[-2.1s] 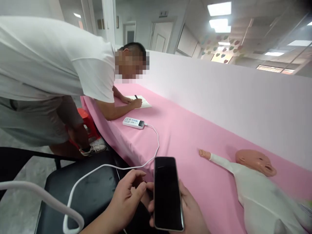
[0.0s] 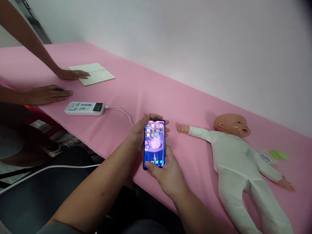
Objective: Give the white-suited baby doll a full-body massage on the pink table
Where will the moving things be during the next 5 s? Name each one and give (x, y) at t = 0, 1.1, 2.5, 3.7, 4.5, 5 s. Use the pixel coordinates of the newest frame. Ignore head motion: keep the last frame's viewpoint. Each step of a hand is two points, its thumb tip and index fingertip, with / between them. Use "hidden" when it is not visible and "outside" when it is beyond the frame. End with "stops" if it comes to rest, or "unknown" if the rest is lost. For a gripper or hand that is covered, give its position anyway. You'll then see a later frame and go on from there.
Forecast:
left hand: (147, 112)/(161, 120) (153, 125)/(161, 120) (152, 124)/(162, 121) (152, 124)/(162, 121) (156, 128)/(164, 124) (155, 127)/(164, 124)
right hand: (147, 162)/(154, 148) (152, 166)/(153, 147) (151, 166)/(152, 147) (149, 164)/(153, 147) (157, 149)/(153, 147) (151, 155)/(152, 146)

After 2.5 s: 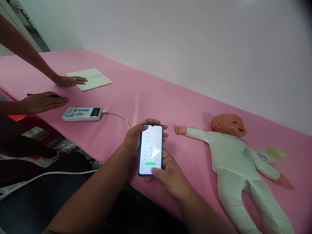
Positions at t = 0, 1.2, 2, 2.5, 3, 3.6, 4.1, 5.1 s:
right hand: (149, 170)/(149, 151) (147, 168)/(150, 150) (154, 152)/(151, 150) (148, 159)/(150, 149) (148, 160)/(150, 150) (146, 159)/(152, 148) (147, 161)/(152, 149) (150, 168)/(151, 148)

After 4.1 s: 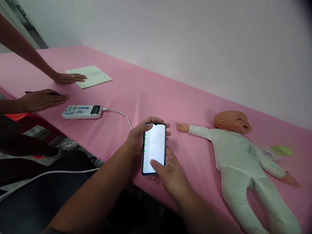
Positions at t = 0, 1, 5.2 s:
black smartphone: (155, 149) (154, 149) (148, 110)
right hand: (150, 159)/(154, 147) (153, 166)/(153, 146) (145, 116)/(149, 110)

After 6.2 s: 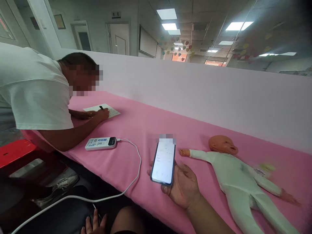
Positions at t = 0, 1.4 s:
black smartphone: (164, 161) outside
right hand: (177, 162)/(161, 155) (168, 224)/outside

